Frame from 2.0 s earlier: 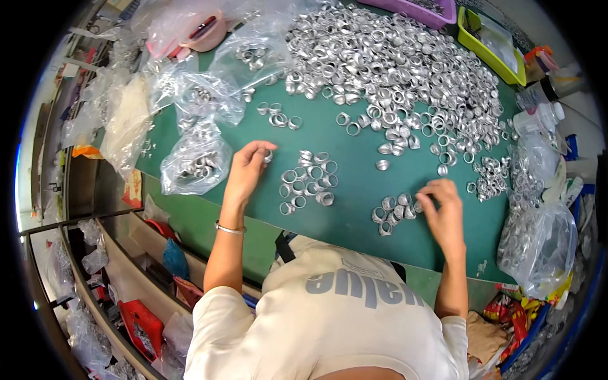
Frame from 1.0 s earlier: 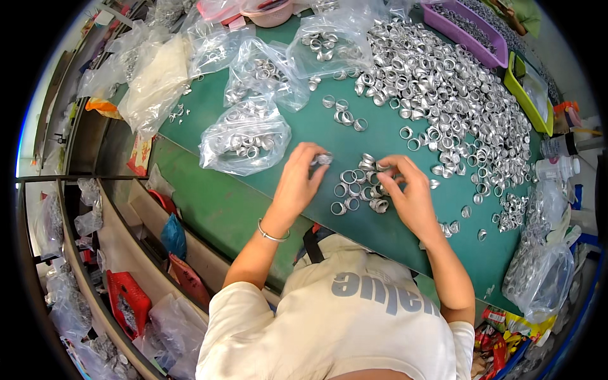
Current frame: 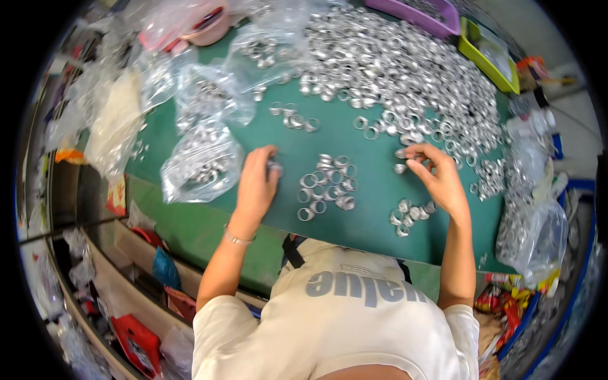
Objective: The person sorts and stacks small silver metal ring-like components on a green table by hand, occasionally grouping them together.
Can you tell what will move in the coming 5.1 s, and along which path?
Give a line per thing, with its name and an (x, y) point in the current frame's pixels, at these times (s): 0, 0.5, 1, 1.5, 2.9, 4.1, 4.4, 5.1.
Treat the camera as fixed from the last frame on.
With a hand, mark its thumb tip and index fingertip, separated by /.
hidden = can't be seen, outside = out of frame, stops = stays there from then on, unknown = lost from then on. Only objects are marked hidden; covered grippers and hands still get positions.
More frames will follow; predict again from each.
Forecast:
silver ring: hidden hidden hidden hidden (445, 172) (448, 188) (443, 193) hidden
silver ring: hidden hidden hidden hidden hidden (433, 185) (435, 187) (302, 112)
left hand: (274, 170)/(275, 153) (268, 183)/(279, 165) (280, 168)/(279, 147) (332, 172)/(342, 148) (415, 192)/(427, 181) (430, 195)/(439, 175) (430, 198)/(442, 180) (303, 121)/(307, 106)
right hand: (409, 166)/(408, 155) (433, 192)/(438, 186) (292, 142)/(297, 137) (449, 178)/(457, 173) (442, 174)/(451, 165) (445, 184)/(441, 182) (439, 187)/(434, 183) (453, 165)/(458, 163)

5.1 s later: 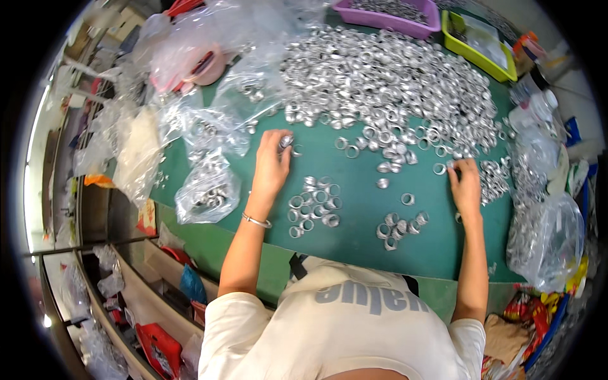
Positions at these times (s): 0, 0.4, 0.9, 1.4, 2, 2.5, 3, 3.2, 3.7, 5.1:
silver ring: (440, 168) (366, 169) (302, 164) hidden hidden hidden hidden hidden hidden hidden
left hand: (289, 150)/(290, 135) (269, 161)/(276, 135) (264, 162)/(271, 134) (399, 165)/(407, 148) (382, 154)/(383, 132) (298, 208)/(294, 192) (322, 241)/(298, 206) (331, 238)/(310, 191) (335, 208)/(321, 185) (298, 173)/(309, 168)
right hand: (449, 170)/(454, 167) (370, 178)/(367, 173) (312, 169)/(309, 167) (434, 168)/(445, 167) (439, 160)/(442, 148) (359, 212)/(352, 199) (354, 211)/(349, 199) (333, 208)/(337, 170) (336, 200)/(332, 183) (338, 170)/(330, 158)

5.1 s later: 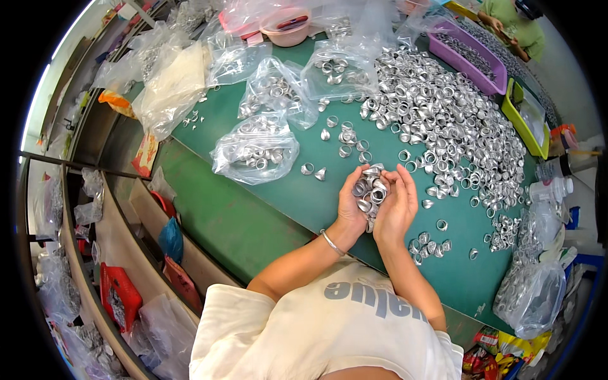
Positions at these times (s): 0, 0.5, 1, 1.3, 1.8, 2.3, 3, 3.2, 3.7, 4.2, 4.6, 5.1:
bunch of silver rings: (371, 191) (368, 184) (363, 179) (314, 150) (283, 100) (293, 84) hidden hidden hidden hidden hidden hidden
clear plastic bag of rings: (276, 93) (276, 93) (276, 93) (276, 93) (277, 87) (288, 88) stops
silver ring: hidden hidden hidden hidden hidden hidden hidden (441, 225) (416, 204) (420, 223) (418, 223) (406, 207)
silver ring: hidden hidden hidden hidden hidden hidden hidden hidden (446, 226) (439, 232) (434, 233) (433, 237)
left hand: (357, 166)/(368, 166) (359, 160)/(368, 161) (353, 163)/(366, 163) (306, 132)/(319, 129) (271, 90)/(278, 89) (274, 71)/(282, 68) (351, 142)/(355, 121) (408, 213)/(420, 195) (415, 203)/(417, 198) (419, 219)/(425, 222) (417, 219)/(423, 221) (405, 202)/(408, 201)
right hand: (400, 178)/(397, 166) (410, 173)/(407, 159) (348, 180)/(362, 152) (313, 127)/(314, 107) (299, 84)/(305, 78) (312, 68)/(317, 70) (419, 181)/(420, 160) (467, 248)/(473, 236) (439, 234)/(447, 222) (433, 241)/(443, 225) (437, 243)/(437, 227) (443, 245)/(443, 232)

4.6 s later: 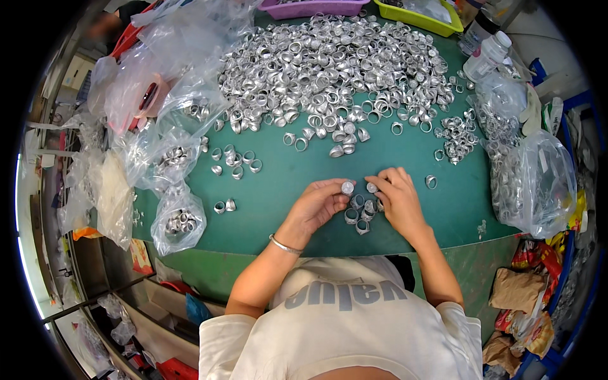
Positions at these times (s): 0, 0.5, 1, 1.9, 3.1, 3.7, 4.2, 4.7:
small bunch of silver rings: (362, 212) (362, 212) (362, 212) (361, 212) (454, 206) stops
silver ring: (348, 188) (324, 182) (268, 185) hidden hidden hidden hidden hidden
silver ring: (431, 181) (431, 181) (431, 181) (431, 181) (425, 185) (397, 176) (394, 173) (396, 178)
left hand: (343, 185)/(353, 182) (320, 178)/(326, 173) (266, 182)/(270, 176) (349, 234)/(344, 186) (418, 192)/(426, 179) (395, 187)/(402, 171) (391, 183)/(397, 166) (391, 189)/(399, 172)
right hand: (382, 194)/(370, 180) (389, 192)/(380, 181) (385, 191)/(380, 177) (365, 235)/(361, 191) (441, 201)/(448, 186) (391, 273)/(397, 244) (399, 230)/(416, 199) (427, 253)/(429, 249)

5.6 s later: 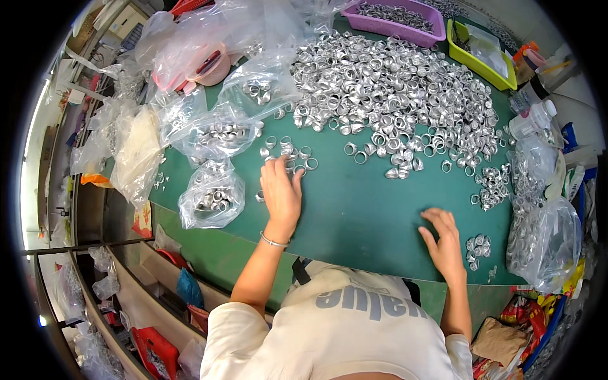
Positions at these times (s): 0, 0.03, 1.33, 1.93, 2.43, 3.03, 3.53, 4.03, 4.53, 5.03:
silver ring: hidden hidden hidden (391, 193) (387, 217) (393, 224) (405, 218) (463, 242) hidden hidden
silver ring: hidden hidden (404, 171) (404, 198) (394, 225) (415, 199) (418, 220) hidden hidden hidden
left hand: (299, 172)/(288, 157) (304, 176)/(293, 161) (385, 171)/(390, 155) (382, 187)/(396, 192) (388, 226)/(395, 211) (391, 225)/(393, 217) (404, 214)/(411, 212) (446, 245)/(466, 230) stops
right hand: (422, 232)/(426, 215) (422, 226)/(426, 209) (403, 177)/(409, 161) (410, 194)/(399, 195) (398, 223)/(397, 208) (417, 203)/(419, 198) (429, 220)/(417, 217) (467, 241)/(471, 242) (485, 237)/(486, 235) (488, 249)/(491, 244)

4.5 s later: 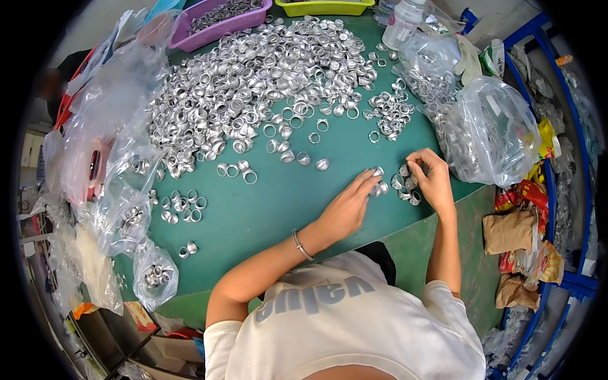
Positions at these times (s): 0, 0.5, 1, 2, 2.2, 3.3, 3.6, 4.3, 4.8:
silver ring: hidden hidden hidden hidden hidden (329, 141) (326, 171) (300, 162) (304, 190)
left hand: (364, 201)/(379, 174) (367, 198)/(386, 174) (315, 171)/(313, 153) (293, 178)/(288, 162) (295, 176)/(287, 151) (290, 178)/(290, 166) (309, 188)/(305, 164) (291, 202)/(284, 187) (301, 203)/(297, 181)
right hand: (410, 164)/(410, 160) (422, 173)/(423, 166) (333, 170)/(329, 153) (413, 163)/(411, 151) (380, 156)/(384, 145) (333, 146)/(328, 136) (331, 170)/(324, 158) (300, 171)/(302, 166) (307, 195)/(304, 197)

